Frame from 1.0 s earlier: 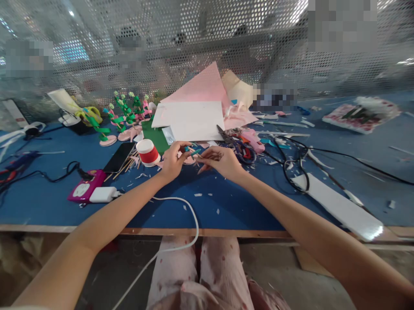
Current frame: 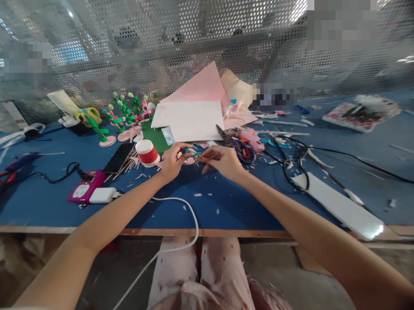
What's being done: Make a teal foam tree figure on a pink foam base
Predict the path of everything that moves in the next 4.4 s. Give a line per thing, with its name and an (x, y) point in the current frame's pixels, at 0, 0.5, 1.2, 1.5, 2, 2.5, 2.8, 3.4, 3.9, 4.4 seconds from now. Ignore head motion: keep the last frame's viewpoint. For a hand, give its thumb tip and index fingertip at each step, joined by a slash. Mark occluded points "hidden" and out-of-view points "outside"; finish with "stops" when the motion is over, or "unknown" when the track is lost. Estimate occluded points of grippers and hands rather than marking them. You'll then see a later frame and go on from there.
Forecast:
wooden stick with teal foam star: (207, 162) (207, 162) (208, 160) (207, 168) (208, 169) (208, 169) (207, 167) (199, 162) (211, 147) (208, 150)
left hand: (192, 152)/(192, 148) (192, 152)/(192, 148) (191, 152)/(181, 129) (193, 153)/(188, 134) (190, 151)/(194, 145) (190, 151)/(194, 144) (193, 152)/(190, 136) (195, 150)/(197, 150) (168, 135)/(174, 146) (178, 140)/(182, 148)
right hand: (197, 160)/(202, 160) (198, 160)/(202, 160) (199, 155)/(200, 157) (194, 160)/(196, 162) (196, 161)/(197, 162) (196, 161)/(197, 162) (197, 159)/(198, 161) (195, 157)/(196, 156) (209, 144)/(210, 143) (205, 147)/(206, 145)

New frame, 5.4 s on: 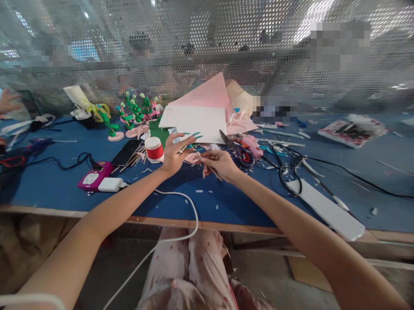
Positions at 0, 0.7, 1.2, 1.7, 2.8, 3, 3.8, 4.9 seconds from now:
wooden stick with teal foam star: (208, 165) (209, 165) (207, 162) (209, 155) (219, 146) (217, 147) (217, 150) (225, 147)
round pink foam base: (192, 157) (192, 157) (192, 157) (192, 157) (192, 157) (192, 157) (192, 157) (200, 149)
left hand: (193, 150)/(193, 136) (197, 151)/(193, 132) (199, 149)/(198, 150) (193, 146)/(194, 149) (197, 164)/(188, 140) (194, 162)/(189, 140) (198, 164)/(189, 139) (205, 162)/(193, 132)
right hand: (200, 159)/(199, 159) (201, 158)/(201, 157) (201, 157)/(200, 157) (206, 150)/(206, 150) (213, 141)/(216, 146) (212, 144)/(216, 151) (218, 148)/(217, 152) (215, 140)/(217, 148)

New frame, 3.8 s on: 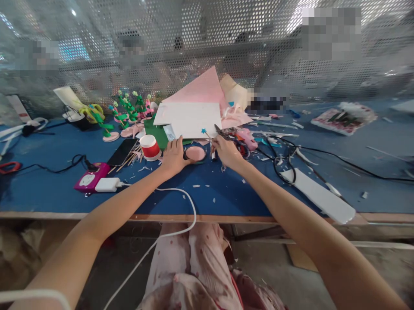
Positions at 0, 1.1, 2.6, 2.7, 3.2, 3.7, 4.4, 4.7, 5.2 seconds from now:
wooden stick with teal foam star: (213, 145) (220, 142) (221, 144) (221, 145) (219, 145) (221, 145) (232, 137) (229, 139) (217, 147)
round pink foam base: (195, 153) (194, 145) (197, 143) (196, 146) (199, 149) (199, 152) (190, 141) stops
left hand: (194, 160)/(184, 136) (201, 158)/(187, 128) (201, 159)/(188, 127) (201, 160)/(189, 129) (202, 163)/(196, 135) (203, 165)/(198, 140) (180, 137)/(203, 140) (180, 136)/(199, 138) (196, 152)/(185, 126)
right hand: (214, 143)/(212, 147) (209, 135)/(212, 143) (205, 142)/(209, 146) (203, 144)/(208, 148) (203, 143)/(210, 148) (204, 142)/(211, 149) (219, 132)/(219, 142) (219, 130)/(213, 144) (202, 142)/(209, 149)

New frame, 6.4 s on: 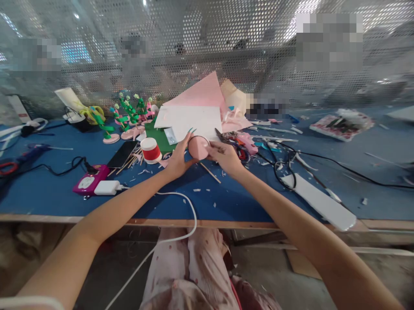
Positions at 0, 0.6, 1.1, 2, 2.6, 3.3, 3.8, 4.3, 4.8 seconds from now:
round pink foam base: (199, 148) (196, 150) (197, 151) (192, 146) (194, 147) (189, 147) stops
pink hot glue gun: (244, 141) (244, 141) (243, 138) (250, 117) (234, 123) (235, 125) (234, 124) (229, 128) (233, 125)
left hand: (200, 161)/(192, 132) (202, 164)/(197, 136) (201, 164)/(201, 140) (200, 159)/(191, 133) (200, 159)/(191, 132) (196, 152)/(189, 134) (198, 157)/(187, 135) (199, 157)/(187, 136) (197, 156)/(181, 129)
right hand: (207, 144)/(205, 151) (229, 133)/(245, 130) (231, 144)/(250, 137) (246, 128)/(253, 130) (226, 137)/(236, 132) (231, 135)/(241, 135) (229, 135)/(239, 133) (226, 139)/(237, 136) (229, 135)/(238, 133)

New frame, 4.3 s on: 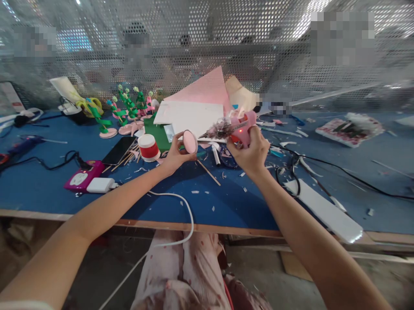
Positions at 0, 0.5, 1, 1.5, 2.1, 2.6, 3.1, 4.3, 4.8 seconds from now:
pink hot glue gun: (236, 128) (239, 125) (238, 125) (233, 129) (229, 130) (225, 132) stops
left hand: (199, 156)/(187, 134) (197, 155)/(181, 126) (193, 146)/(185, 133) (187, 138)/(184, 132) (186, 137)/(184, 134) (188, 140)/(186, 135) (188, 140)/(186, 135) unknown
right hand: (229, 139)/(240, 137) (231, 135)/(242, 133) (230, 136)/(241, 134) (226, 139)/(236, 135) (222, 141)/(232, 137) (218, 143)/(228, 138) (216, 143)/(226, 140) (219, 142)/(227, 135) (220, 142)/(226, 134)

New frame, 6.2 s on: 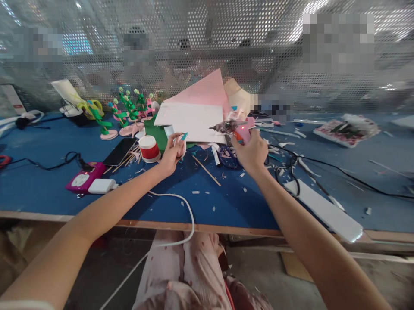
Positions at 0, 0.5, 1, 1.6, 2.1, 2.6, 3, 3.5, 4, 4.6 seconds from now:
pink hot glue gun: (239, 127) (238, 128) (237, 128) (235, 130) (233, 130) (226, 132) (224, 134) stops
left hand: (185, 136)/(181, 136) (185, 137)/(181, 133) (195, 154)/(183, 135) (187, 141)/(181, 140) (189, 142)/(183, 138) (187, 144)/(182, 138) stops
right hand: (233, 137)/(243, 134) (231, 137)/(242, 134) (229, 137)/(239, 137) (228, 139)/(237, 140) (227, 139)/(235, 138) (220, 142)/(230, 136) (220, 144)/(228, 137) (219, 145)/(227, 137) (220, 144)/(226, 134) (221, 142)/(226, 133)

